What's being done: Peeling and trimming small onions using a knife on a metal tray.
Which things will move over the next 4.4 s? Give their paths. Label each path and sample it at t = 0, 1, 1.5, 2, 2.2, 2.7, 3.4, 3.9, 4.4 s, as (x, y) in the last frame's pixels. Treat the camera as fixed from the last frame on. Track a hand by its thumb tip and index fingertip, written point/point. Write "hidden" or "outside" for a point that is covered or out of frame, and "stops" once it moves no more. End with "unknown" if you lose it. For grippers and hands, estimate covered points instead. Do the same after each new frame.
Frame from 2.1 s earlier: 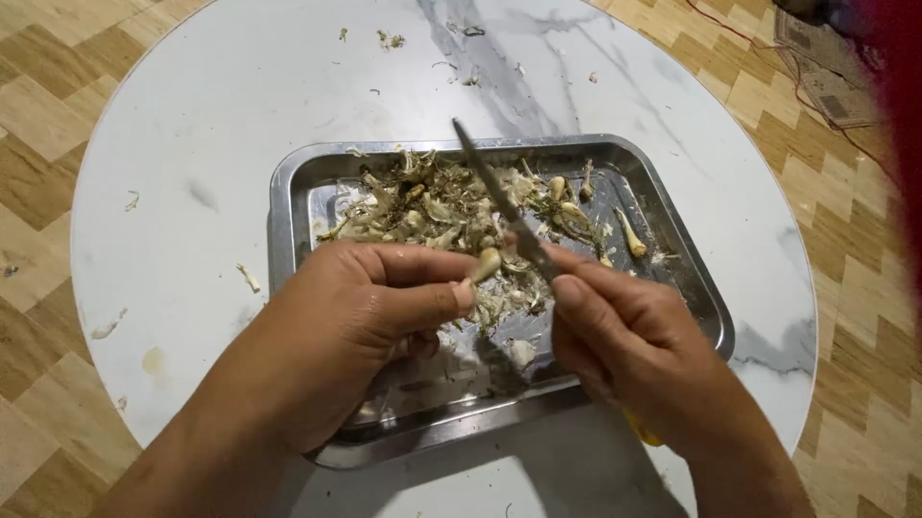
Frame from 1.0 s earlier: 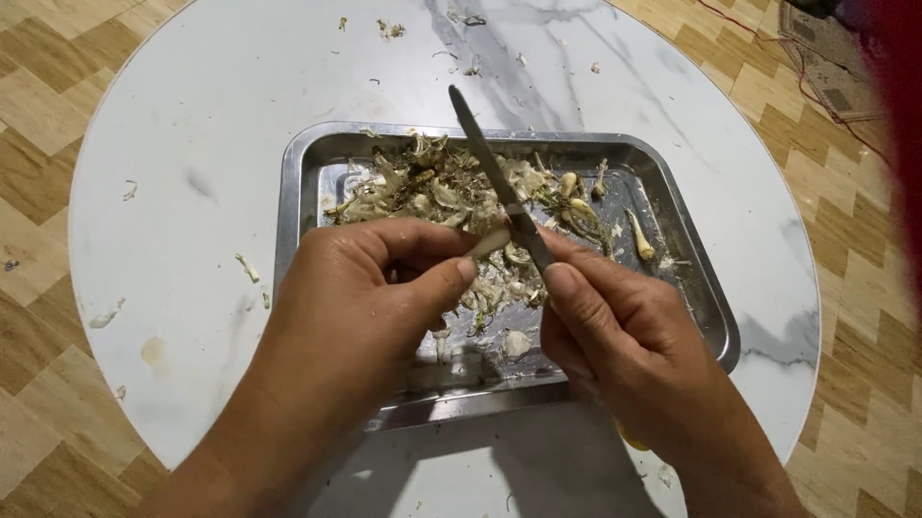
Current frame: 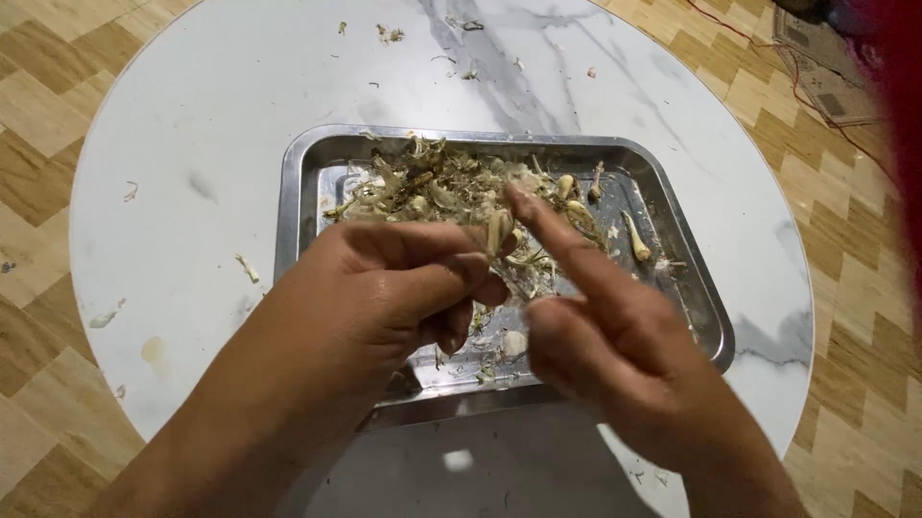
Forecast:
yellow-handled knife: (530, 292) (502, 243) (493, 247) (512, 255) (524, 203) (545, 192) (541, 183) (501, 201) (493, 208)
small pale onion with plump bulb: (496, 233) (466, 225) (458, 198) (468, 204) (471, 204) (450, 176) (442, 169) (456, 182) (456, 161)
left hand: (481, 281)/(514, 319) (463, 257)/(486, 285) (450, 230)/(472, 241) (458, 250)/(479, 289) (458, 241)/(475, 281) (441, 220)/(458, 191) (425, 192)/(441, 182) (442, 225)/(483, 258) (443, 206)/(456, 188)
right hand: (536, 317)/(513, 195) (533, 280)/(493, 187) (509, 287)/(483, 196) (521, 275)/(488, 165) (550, 248)/(514, 167) (569, 227)/(552, 295) (553, 215)/(511, 212) (518, 240)/(491, 163) (511, 251)/(484, 150)

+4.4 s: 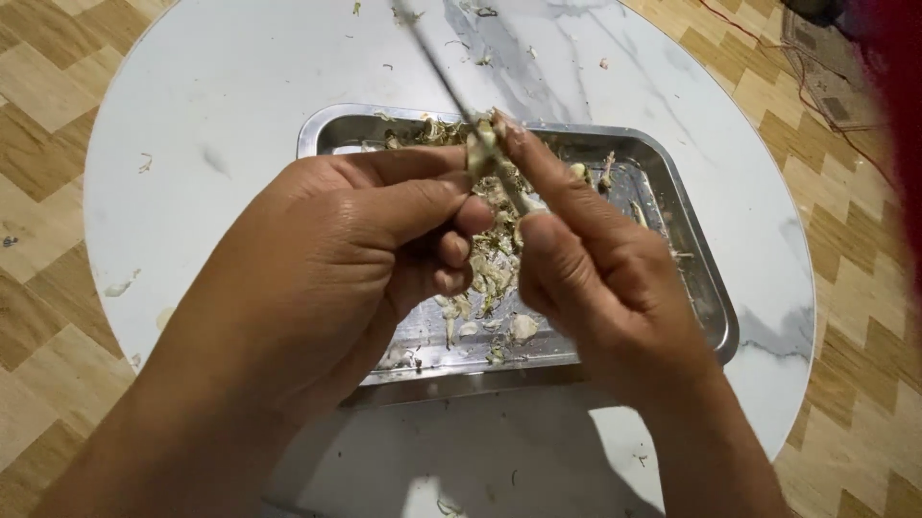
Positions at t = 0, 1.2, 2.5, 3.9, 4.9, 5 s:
yellow-handled knife: (516, 194) (517, 196) (555, 161) (526, 183) (545, 215) (564, 193)
small pale onion with plump bulb: (480, 147) (492, 145) (469, 147) (477, 147) (459, 117) (463, 109)
left hand: (466, 191)/(477, 174) (480, 163)/(502, 173) (465, 189)/(478, 167) (468, 162)/(502, 175) (463, 125)/(485, 134) (462, 119)/(492, 122)
right hand: (534, 237)/(507, 136) (549, 234)/(515, 129) (564, 187)/(538, 121) (554, 221)/(514, 133) (551, 215)/(590, 289) (573, 197)/(540, 265)

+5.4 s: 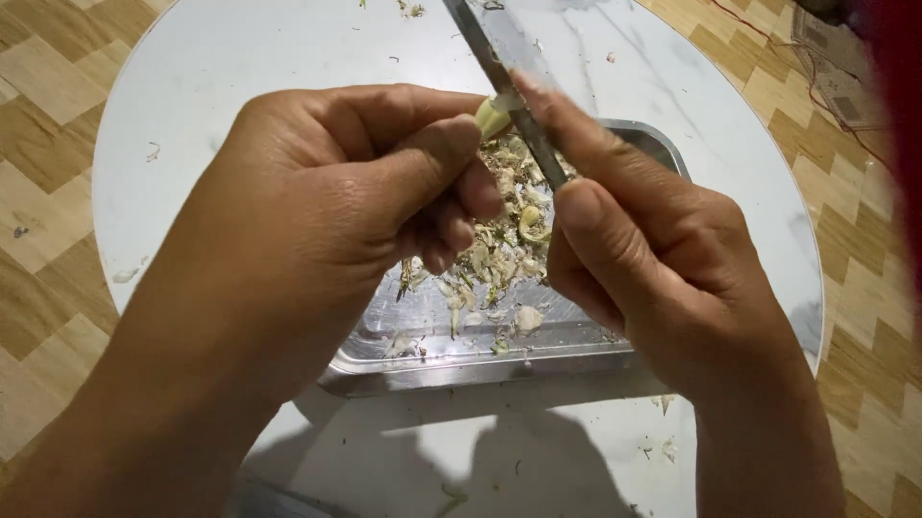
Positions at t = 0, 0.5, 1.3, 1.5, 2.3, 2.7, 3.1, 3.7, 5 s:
yellow-handled knife: (550, 165) (561, 163) (569, 169) (587, 156) (547, 200) (533, 215) (549, 215) (592, 192) (774, 187)
small pale onion with plump bulb: (491, 118) (492, 135) (445, 100) (451, 107) (478, 168) (420, 113) hidden hidden hidden
left hand: (478, 127)/(507, 145) (468, 143)/(482, 168) (446, 106)/(449, 89) (446, 118)/(454, 101) (477, 180)/(485, 215) (420, 123)/(447, 125) (40, 135)/(34, 150) (224, 131)/(205, 142) (511, 230)/(520, 211)
right hand: (575, 197)/(532, 86) (601, 192)/(526, 122) (592, 182)/(518, 158) (603, 180)/(545, 221) (534, 189)/(507, 131) (540, 222)/(525, 295) (558, 215)/(538, 276) (603, 200)/(568, 138) (732, 238)/(708, 229)

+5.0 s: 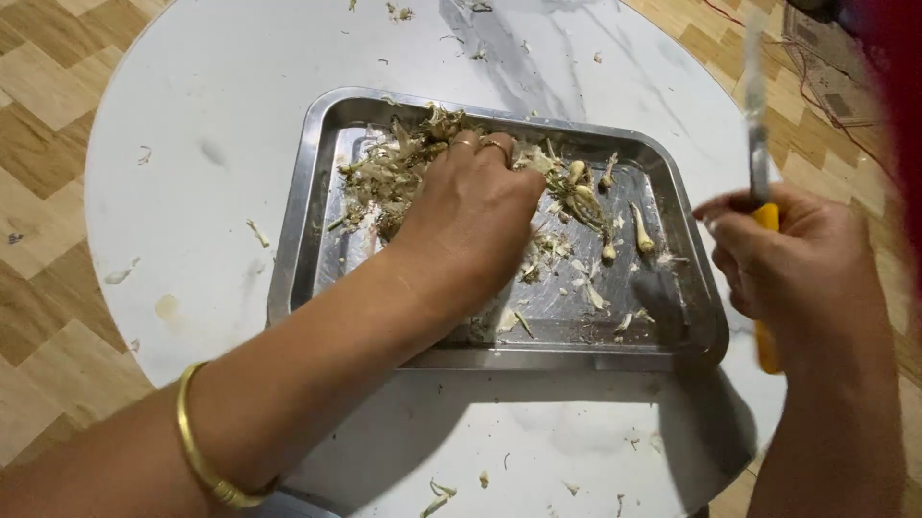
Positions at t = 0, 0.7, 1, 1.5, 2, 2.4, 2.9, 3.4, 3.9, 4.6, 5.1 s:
yellow-handled knife: (759, 180) (577, 177) (541, 192) (559, 212) (546, 214) (539, 234) (514, 257) (562, 195) (560, 198) (580, 196) (526, 203)
small onion with long thin stem: hidden (526, 252) (501, 255) (483, 223) (477, 213) (478, 210) (491, 205) (507, 193) (508, 177) (495, 172) (491, 166)
left hand: (505, 226)/(514, 207) (520, 212)/(514, 242) (490, 247)/(500, 238) (466, 248)/(493, 240) (469, 243)/(495, 222) (469, 241)/(491, 233) (470, 245)/(512, 263) (484, 218)/(519, 222) (487, 218)/(529, 222) (504, 212)/(516, 171) (488, 180)/(521, 159)
right hand: (720, 230)/(696, 223) (551, 271)/(549, 260) (510, 271)/(514, 262) (545, 227)/(532, 143) (562, 234)/(524, 175) (551, 249)/(510, 183) (536, 262)/(496, 174) (593, 220)/(531, 175) (593, 224)/(537, 159) (587, 212)/(550, 150) (536, 232)/(503, 141)

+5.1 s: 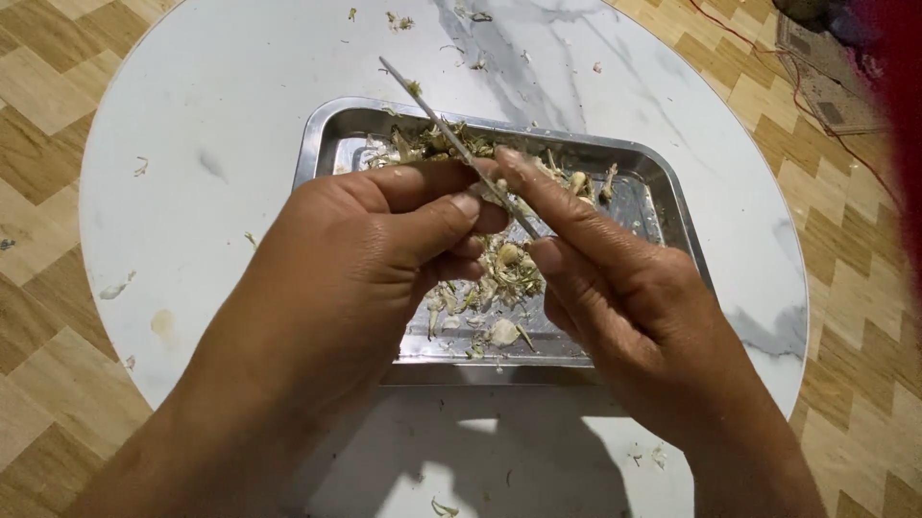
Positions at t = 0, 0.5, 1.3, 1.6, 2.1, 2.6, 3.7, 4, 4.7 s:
yellow-handled knife: (527, 227) (574, 199) (549, 191) (528, 208) (554, 214) (542, 226) (569, 197) (600, 189) (603, 200)
small onion with long thin stem: (491, 189) (485, 154) (500, 167) (492, 180) (500, 181) (511, 178) (524, 188) (520, 172) (491, 196)
left hand: (488, 204)/(522, 181) (476, 186)/(485, 165) (471, 207)/(495, 169) (479, 204)/(499, 185) (468, 212)/(507, 172) (491, 218)/(517, 181) (495, 221)/(509, 189) (496, 214)/(504, 183) (457, 211)/(463, 208)
right hand: (538, 258)/(504, 162) (600, 220)/(562, 151) (581, 224)/(534, 138) (544, 244)/(516, 152) (588, 239)/(531, 156) (569, 249)/(526, 155) (589, 219)/(545, 154) (633, 198)/(547, 165) (631, 212)/(564, 177)

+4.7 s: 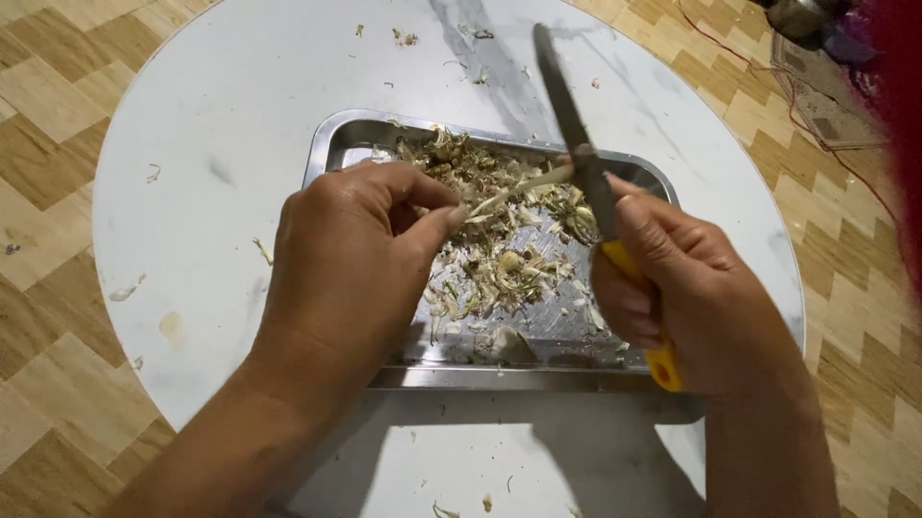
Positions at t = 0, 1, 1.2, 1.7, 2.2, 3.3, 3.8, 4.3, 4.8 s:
yellow-handled knife: (601, 206) (576, 205) (550, 228) (557, 223) (553, 223) (552, 201) (543, 210) (521, 221) (526, 213)
small onion with long thin stem: (493, 201) (513, 216) (509, 216) (514, 217) (512, 219) (477, 170) (489, 172) (496, 166) (492, 173)
left hand: (459, 216)/(466, 213) (503, 228)/(528, 233) (505, 216)/(529, 236) (505, 215)/(523, 238) (503, 228)/(532, 232) (468, 205)/(483, 191) (484, 225)/(510, 191) (499, 222)/(512, 210) (485, 214)/(530, 191)
right hand: (628, 217)/(563, 184) (611, 227)/(534, 175) (590, 255)/(533, 185) (600, 255)/(527, 217) (593, 249)/(534, 204) (584, 216)/(535, 138) (573, 238)/(535, 143) (550, 250)/(521, 137) (552, 235)/(513, 148)

